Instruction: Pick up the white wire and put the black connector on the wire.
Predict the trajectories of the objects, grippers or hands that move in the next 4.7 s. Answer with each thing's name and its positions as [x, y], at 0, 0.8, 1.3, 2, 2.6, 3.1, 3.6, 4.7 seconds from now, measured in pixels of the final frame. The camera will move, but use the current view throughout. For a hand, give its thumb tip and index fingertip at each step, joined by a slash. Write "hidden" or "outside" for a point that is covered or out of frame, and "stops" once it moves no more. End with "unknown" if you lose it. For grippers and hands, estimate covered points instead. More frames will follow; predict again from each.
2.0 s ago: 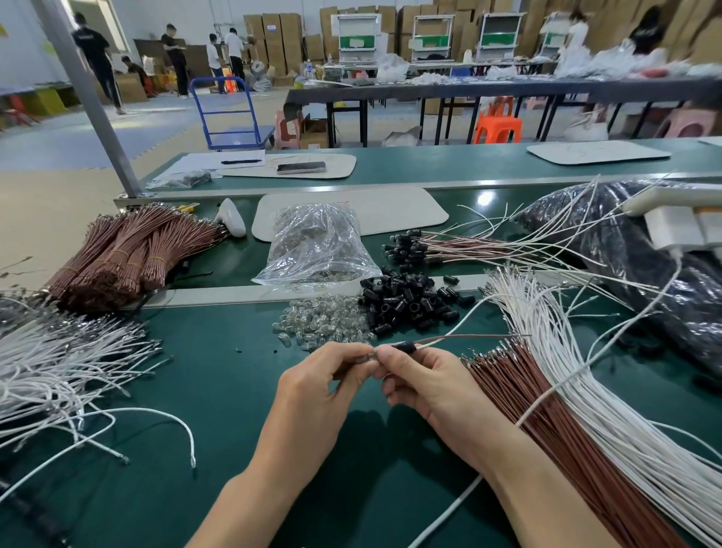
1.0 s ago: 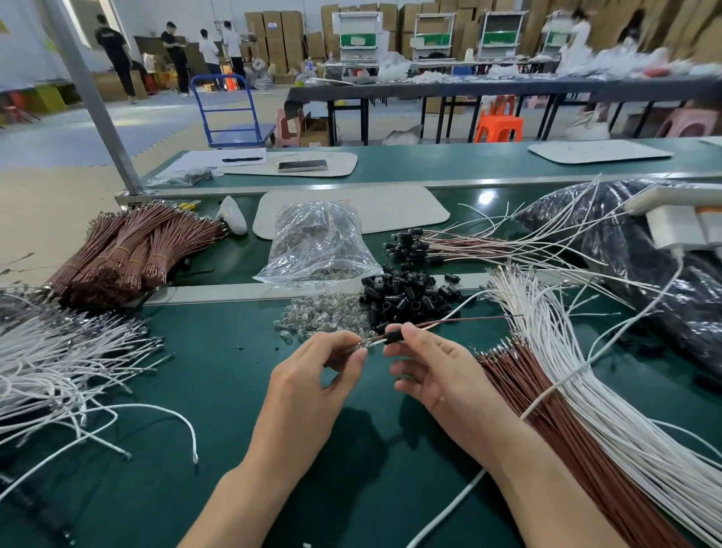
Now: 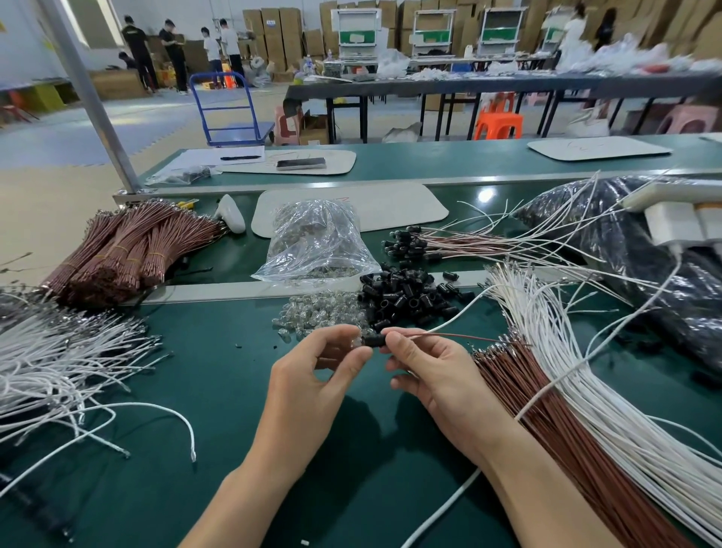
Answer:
brown and white wire pair with black connector: [415, 336] [411, 337] [410, 338] [411, 344] [407, 345] [404, 348] [405, 348] [429, 340]
left hand: [365, 353]/[362, 337] [367, 347]/[366, 346] [363, 340]/[350, 366] [360, 345]/[351, 379] [349, 337]/[329, 368] [351, 336]/[321, 384] [345, 333]/[328, 375] [356, 332]/[362, 339]
right hand: [389, 338]/[375, 335] [385, 330]/[366, 336] [376, 333]/[357, 341] [377, 336]/[355, 347] [365, 344]/[346, 355] [362, 346]/[344, 363] [357, 349]/[342, 362] [372, 332]/[351, 338]

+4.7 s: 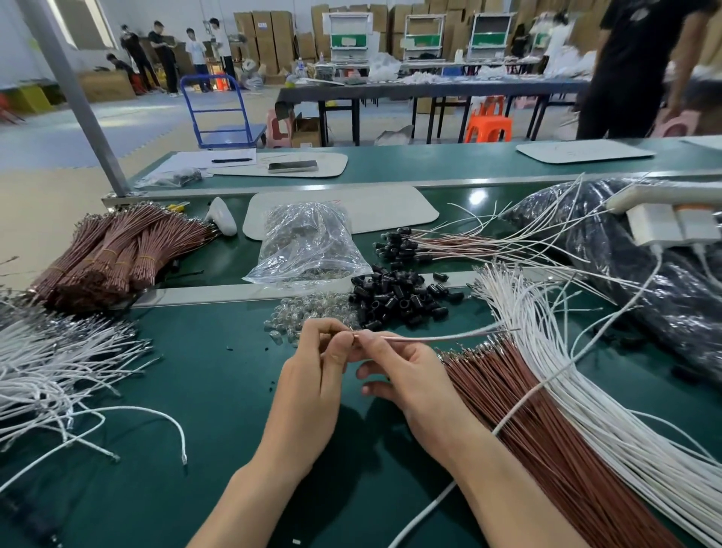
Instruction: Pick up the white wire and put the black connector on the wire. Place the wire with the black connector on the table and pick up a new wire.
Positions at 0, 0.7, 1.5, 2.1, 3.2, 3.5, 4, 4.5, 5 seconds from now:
brown and white wire pair with black connector: [417, 339] [415, 348] [395, 192] [460, 232] [474, 229] hidden hidden hidden hidden
brown wire: hidden hidden [438, 408] [438, 408] [373, 329] [358, 311] [359, 309] [358, 320] [361, 321]
left hand: [345, 332]/[352, 340] [340, 341]/[339, 371] [292, 250]/[296, 244] [406, 223]/[405, 217] [411, 374]/[428, 379] [287, 331]/[292, 326] [294, 341]/[300, 339] [298, 347]/[302, 344] [296, 349]/[300, 346]
right hand: [361, 332]/[341, 338] [353, 345]/[341, 356] [506, 150]/[485, 153] [512, 221]/[518, 220] [430, 311]/[423, 284] [414, 302]/[415, 285] [437, 299]/[427, 282] [426, 312]/[421, 292] [427, 311]/[425, 287]

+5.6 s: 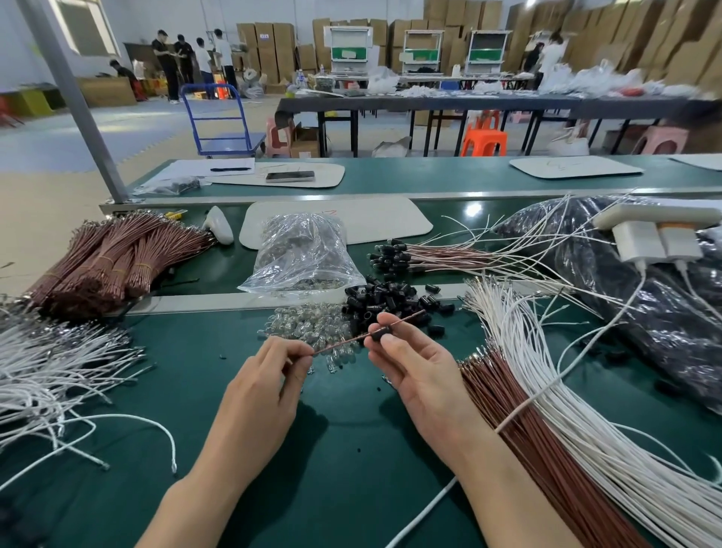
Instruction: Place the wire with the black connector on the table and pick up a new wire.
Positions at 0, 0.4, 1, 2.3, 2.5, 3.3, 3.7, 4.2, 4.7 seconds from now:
brown wire: [363, 336] [375, 331] [397, 322] [556, 298] [538, 294] [395, 321] [399, 318] [477, 310] [479, 313]
black connector: [381, 332] [399, 325] [359, 351] [566, 316] [537, 303] [377, 347] [377, 344] [423, 324] [430, 322]
white wire: hidden hidden hidden [512, 334] [475, 299] [310, 338] [319, 353] [258, 347] [277, 344]
left hand: [309, 364]/[310, 362] [317, 370]/[315, 360] [332, 373]/[333, 367] [505, 281]/[508, 297] [406, 191]/[422, 197] [258, 319]/[278, 322] [331, 332]/[340, 333] [292, 330]/[305, 334] [301, 335]/[313, 339]
right hand: [379, 339]/[375, 319] [400, 333]/[392, 312] [359, 353]/[349, 333] [566, 322]/[571, 301] [533, 305]/[540, 289] [379, 348]/[365, 334] [381, 343]/[366, 330] [424, 331]/[421, 311] [435, 327]/[427, 305]

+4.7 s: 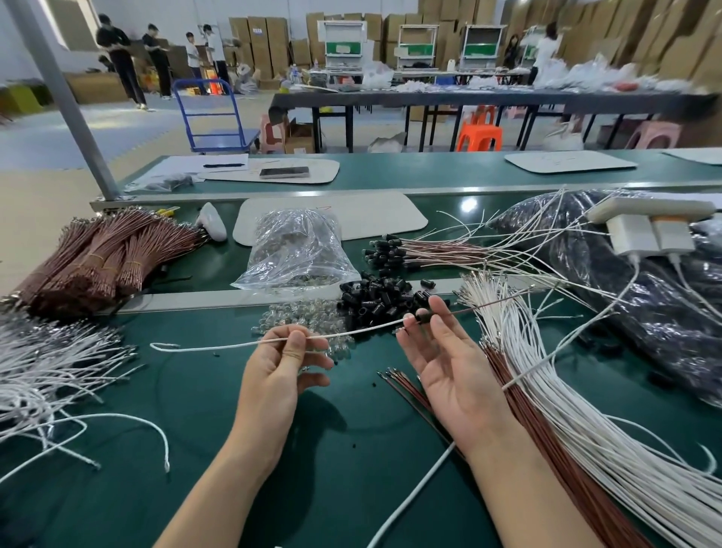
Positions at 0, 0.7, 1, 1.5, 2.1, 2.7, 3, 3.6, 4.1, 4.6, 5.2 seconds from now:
brown wire: [474, 307] [458, 318] [435, 320] [430, 343] [425, 336] [399, 333] [382, 319] [346, 298] [427, 335] [427, 335] [422, 327]
black connector: [424, 316] [414, 318] [384, 331] [357, 347] [346, 346] [324, 335] [303, 328] [275, 319] [355, 347] [367, 352] [360, 354]
white wire: [271, 340] [279, 339] [298, 346] [306, 347] [307, 351] [360, 326] [361, 317] [404, 304] [441, 341] [445, 330] [446, 320]
left hand: [295, 331]/[307, 334] [306, 333]/[311, 329] [331, 341]/[338, 336] [339, 345]/[349, 341] [338, 345]/[347, 342] [312, 331]/[318, 324] [293, 327]/[301, 325] [266, 322]/[273, 317] [346, 342]/[353, 340] [340, 343]/[355, 354] [346, 350]/[358, 365]
right hand: [430, 321]/[422, 300] [418, 326]/[413, 302] [390, 338]/[382, 315] [377, 336]/[353, 331] [382, 334]/[371, 330] [430, 314]/[417, 313] [478, 298]/[463, 301] [539, 292]/[504, 283] [362, 344]/[349, 334] [375, 339]/[359, 344] [368, 347]/[354, 334]

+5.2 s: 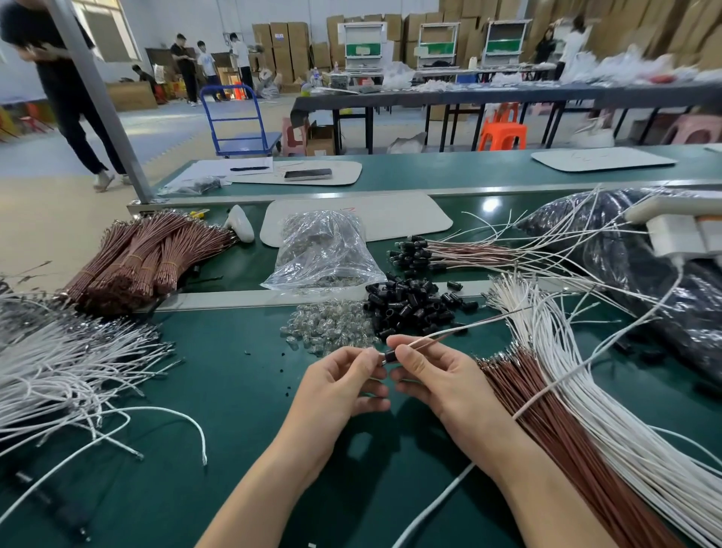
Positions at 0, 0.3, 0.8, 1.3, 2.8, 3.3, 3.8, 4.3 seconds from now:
black connector: [391, 356] [393, 354] [426, 335] [428, 341] [415, 346] [424, 343] [416, 347] [416, 345]
right hand: [400, 349]/[384, 336] [400, 346]/[387, 334] [408, 341]/[405, 328] [391, 359]/[398, 329] [391, 358]/[387, 332] [399, 356]/[394, 330] [393, 361]/[389, 334] [393, 353]/[386, 336]

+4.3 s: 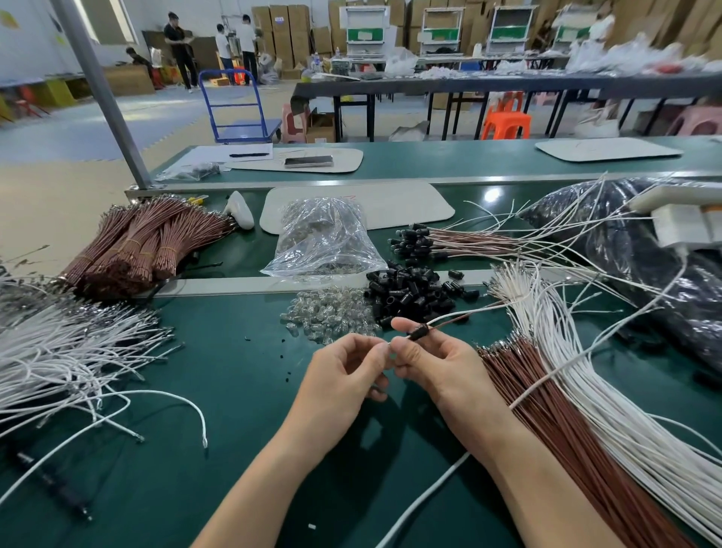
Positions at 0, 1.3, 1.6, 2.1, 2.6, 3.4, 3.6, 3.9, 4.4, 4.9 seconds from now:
white wire: [483, 310] [490, 324] [491, 326] [492, 326] [489, 324] [488, 327] [486, 326] [483, 326] [489, 328] [488, 328]
small clear bulb: hidden [368, 333] [392, 338] [394, 335] [392, 339] [385, 344] [383, 345] [379, 349] [389, 345] [382, 350]
left hand: [385, 347]/[391, 353] [371, 329]/[377, 320] [382, 338]/[385, 327] [388, 340]/[389, 333] [387, 343]/[386, 337] [396, 355]/[398, 331] [390, 351]/[394, 339] [387, 354]/[390, 345] stops
right hand: [394, 340]/[387, 324] [407, 329]/[396, 336] [410, 328]/[394, 332] [409, 330]/[395, 333] [406, 330]/[393, 336] [404, 333]/[387, 334] [400, 334]/[385, 338] [398, 336]/[383, 342] stops

